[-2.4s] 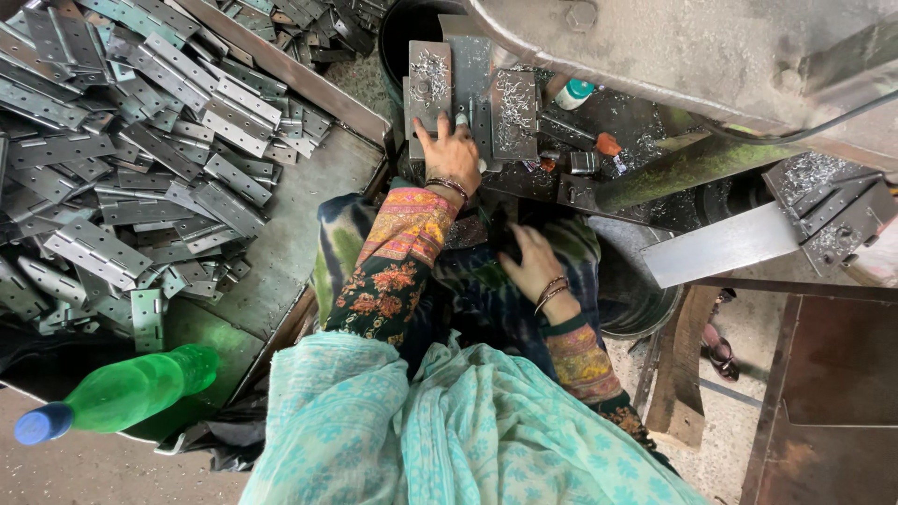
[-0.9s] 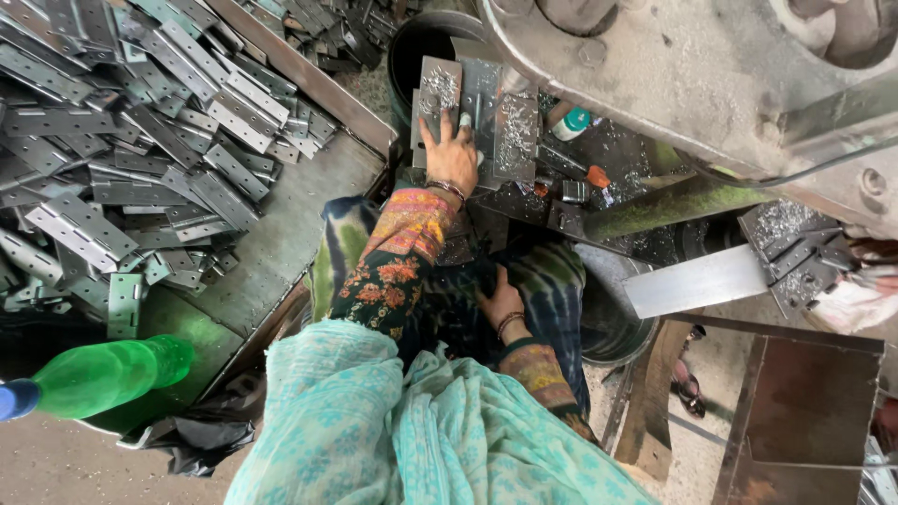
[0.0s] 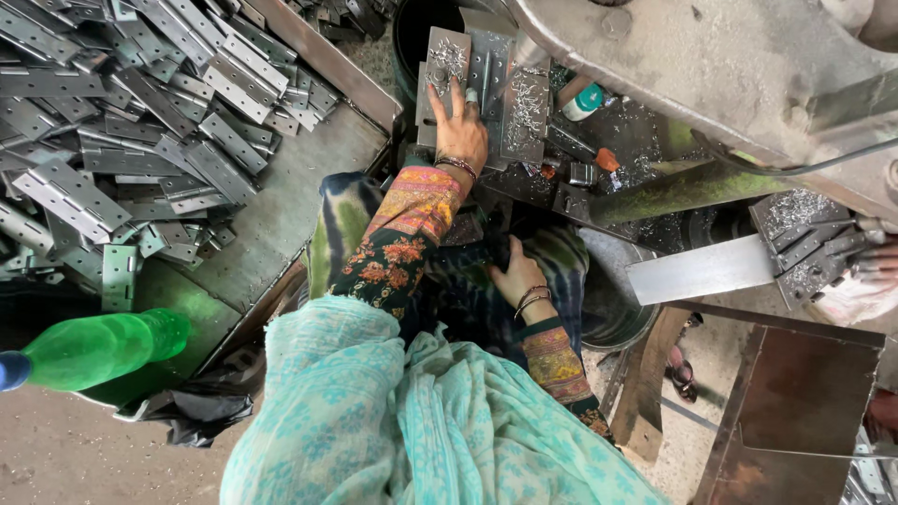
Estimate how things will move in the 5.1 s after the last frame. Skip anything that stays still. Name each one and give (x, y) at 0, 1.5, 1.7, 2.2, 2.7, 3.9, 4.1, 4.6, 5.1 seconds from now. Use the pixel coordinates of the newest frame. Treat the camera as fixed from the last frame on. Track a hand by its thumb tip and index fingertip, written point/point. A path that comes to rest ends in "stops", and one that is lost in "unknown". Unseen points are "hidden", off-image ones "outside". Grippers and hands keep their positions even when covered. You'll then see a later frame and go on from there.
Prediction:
steel hinge: (485, 81) (477, 63) stops
steel hinge: hidden hidden hidden (199, 152) (266, 190) (281, 192) (275, 188) (324, 93) (487, 117)
steel hinge: hidden hidden hidden (231, 134) (306, 169) stops
black cloth-wrapped press lever: (498, 252) (493, 257) (495, 244) (493, 247) (492, 244) (490, 241) (488, 238) (489, 234) (496, 237)
left hand: (477, 144)/(470, 129) (472, 125)/(471, 83) (382, 90)/(364, 51) (234, 169)/(229, 158) (278, 227)/(270, 195) (276, 211)/(242, 188) (275, 213)/(238, 192) (314, 116)/(315, 74) (486, 170)/(503, 150)
right hand: (492, 271)/(515, 238) (481, 266)/(507, 236) (485, 259)/(507, 227) (481, 261)/(504, 228) (481, 258)/(502, 227) (480, 257)/(505, 224) (477, 258)/(500, 225) (481, 252)/(505, 220) (489, 262)/(514, 223)

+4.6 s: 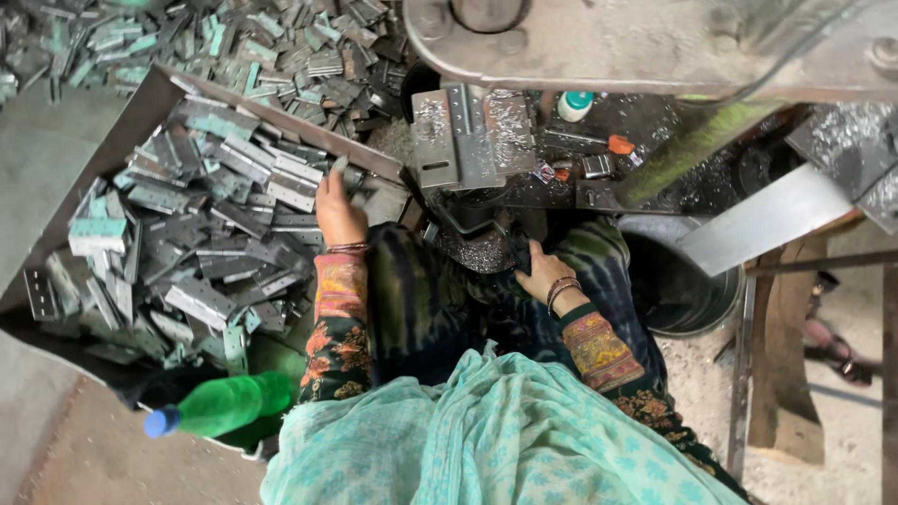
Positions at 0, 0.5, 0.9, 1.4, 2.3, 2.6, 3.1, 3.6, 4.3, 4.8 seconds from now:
steel hinge: (351, 182) (487, 159) (480, 165) (478, 155) (477, 139) stops
black cloth-wrapped press lever: (521, 257) (528, 257) (525, 259) (521, 282) (522, 275) (521, 272) (522, 277) (523, 264) (526, 280) (524, 288)
left hand: (349, 201)/(341, 171) (500, 202)/(510, 181) (485, 198)/(485, 188) (486, 194)/(483, 184) (477, 172)/(473, 178) (473, 178)/(471, 174) (471, 175)/(472, 165) (467, 171)/(469, 161) (475, 174)/(472, 165) (476, 160)/(474, 158)
right hand: (516, 275)/(533, 240) (525, 281)/(542, 241) (524, 278)/(543, 255) (518, 299)/(537, 272) (519, 294)/(536, 258) (520, 291)/(536, 260) (519, 295)/(536, 261) (523, 286)/(541, 252) (521, 297)/(538, 264) (519, 301)/(539, 271)

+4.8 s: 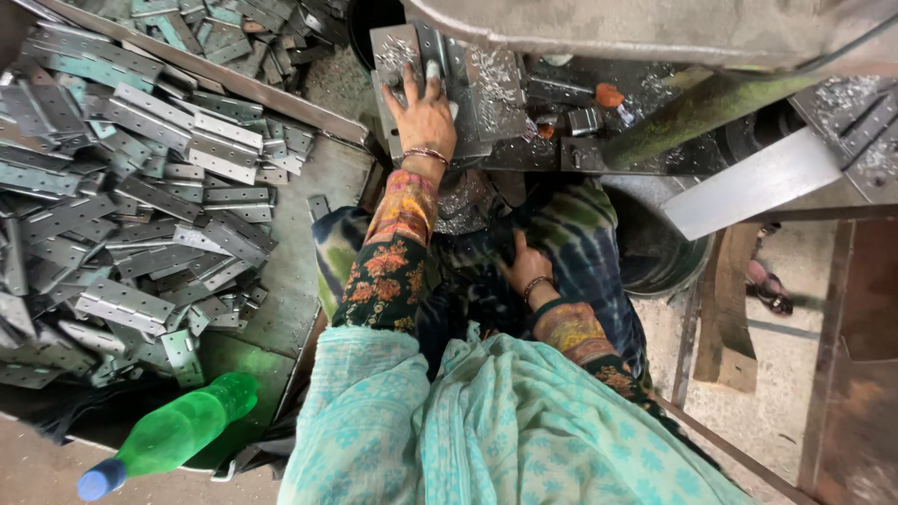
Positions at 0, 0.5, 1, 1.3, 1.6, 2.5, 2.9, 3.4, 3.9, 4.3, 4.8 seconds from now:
steel hinge: (448, 67) (440, 61) (451, 115) (454, 105) (484, 127) (444, 119) (445, 97) (446, 94) (444, 84) (445, 83) (451, 70)
black cloth-wrapped press lever: (504, 247) (504, 226) (504, 224) (506, 222) (500, 205) (505, 225) (507, 233) (507, 228) (503, 232) (507, 229) (508, 239)
left hand: (444, 101)/(440, 95) (441, 108)/(433, 95) (452, 150)/(448, 134) (453, 150)/(447, 141) (456, 137)/(450, 125) (456, 136)/(439, 116) (453, 130)/(445, 128) (451, 136)/(443, 132) (452, 131)/(441, 122) (445, 130)/(443, 120) (451, 119)/(446, 112)
right hand: (499, 261)/(519, 225) (505, 247)/(523, 210) (503, 246)/(522, 208) (502, 242)/(524, 205) (508, 181)/(522, 150) (477, 177)/(471, 141) (502, 258)/(516, 214) (507, 252)/(522, 208) (496, 250)/(513, 216) (508, 254)/(526, 213) (505, 256)/(519, 219)

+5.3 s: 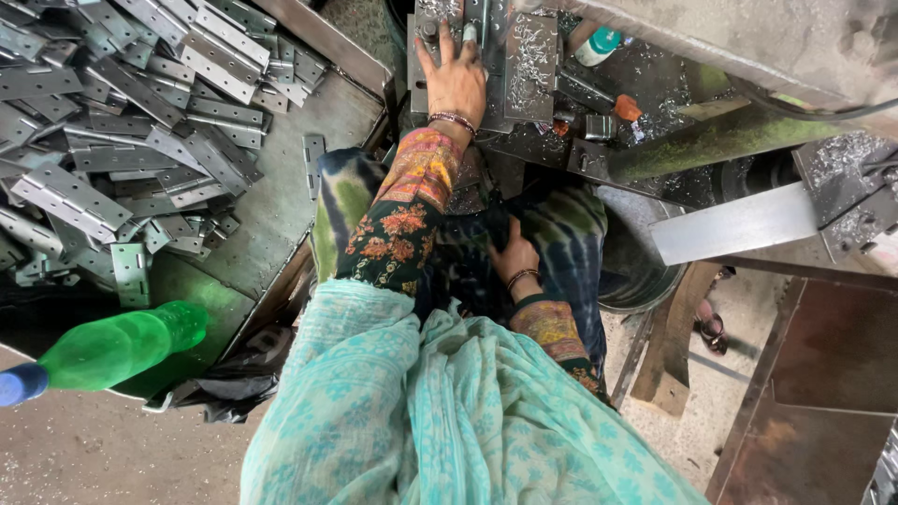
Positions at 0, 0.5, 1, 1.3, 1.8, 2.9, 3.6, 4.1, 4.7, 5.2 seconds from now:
steel hinge: (487, 31) (489, 32) (488, 19) (476, 7) (476, 7) (476, 7) (476, 7) hidden hidden hidden
steel hinge: (313, 160) (313, 160) (313, 160) (313, 160) (306, 144) (285, 84) (476, 88) (475, 68) (483, 37) (484, 34)
black cloth-wrapped press lever: (498, 230) (510, 224) (495, 237) (501, 218) (498, 206) (501, 210) (504, 216) (488, 231) (495, 230) (502, 223)
left hand: (468, 88)/(472, 75) (481, 98)/(475, 79) (482, 89)/(474, 84) (434, 76)/(431, 44) (327, 169)/(300, 147) (283, 92)/(246, 59) (482, 128)/(463, 105) (468, 109)/(464, 91) (474, 98)/(473, 86) (469, 98)/(472, 73)
right hand: (489, 242)/(514, 212) (505, 243)/(527, 210) (485, 247)/(510, 219) (493, 231)/(515, 196) (491, 223)/(514, 187) (492, 230)/(518, 192) (496, 235)/(523, 199) (480, 242)/(506, 214) (484, 241)/(508, 211) (496, 241)/(519, 208)

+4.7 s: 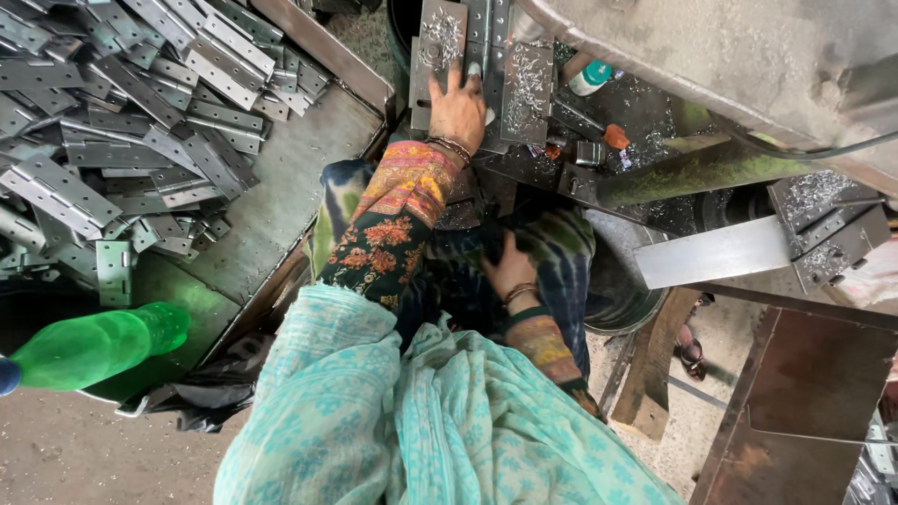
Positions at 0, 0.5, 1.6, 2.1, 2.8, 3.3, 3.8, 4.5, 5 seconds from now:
steel hinge: (487, 56) (487, 53) (489, 41) (480, 76) (490, 109) (510, 127) (471, 112) (495, 79) (497, 66)
black cloth-wrapped press lever: (491, 245) (499, 238) (489, 244) (495, 233) (500, 230) (499, 203) (500, 206) (503, 210) (489, 232)
left hand: (476, 115)/(474, 103) (471, 114)/(475, 90) (476, 97)/(477, 75) (462, 141)/(462, 124) (470, 145)/(473, 127) (488, 116)/(488, 106) (443, 98)/(453, 73) (477, 123)/(467, 98) (478, 111)/(470, 91)
right hand: (479, 256)/(505, 227) (492, 257)/(516, 224) (477, 252)/(503, 224) (488, 250)/(512, 218) (489, 248)/(516, 216) (519, 162)/(537, 136) (487, 162)/(488, 146) (496, 230)/(516, 191) (482, 247)/(508, 218)

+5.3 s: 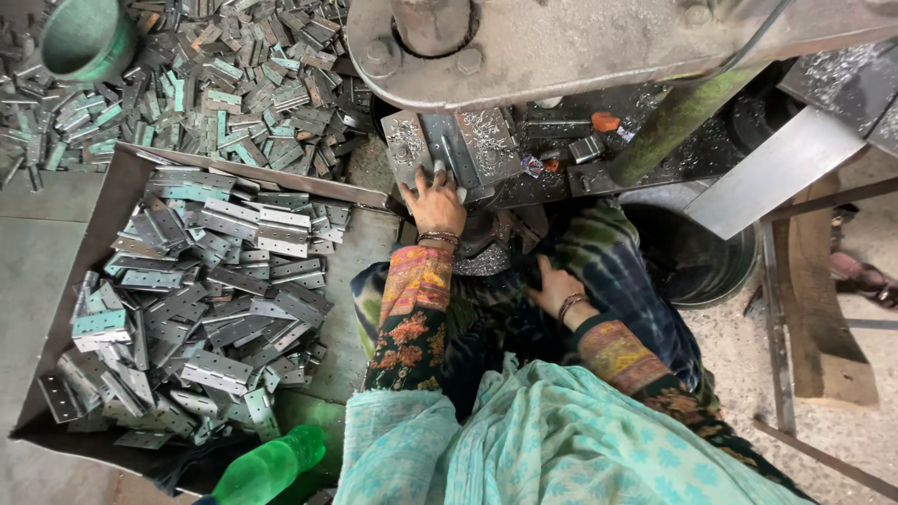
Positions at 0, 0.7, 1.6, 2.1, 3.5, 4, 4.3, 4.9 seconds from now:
steel hinge: (450, 157) (453, 155) (451, 159) (451, 152) (403, 136) stops
black cloth-wrapped press lever: (529, 271) (527, 273) (526, 279) (528, 279) (503, 237) (531, 253) (522, 250) (530, 249)
left hand: (455, 193)/(448, 182) (449, 193)/(444, 177) (454, 185)/(446, 171) (451, 182)/(446, 175) (326, 309)/(307, 304) (301, 300)/(279, 296) (286, 250)/(259, 239) (259, 197)/(252, 186)
right hand: (528, 289)/(540, 252) (532, 294)/(542, 258) (532, 299)/(543, 265) (532, 303)/(541, 266) (507, 266)/(516, 221) (527, 275)/(533, 230) (520, 274)/(523, 228) (527, 267)/(530, 226)

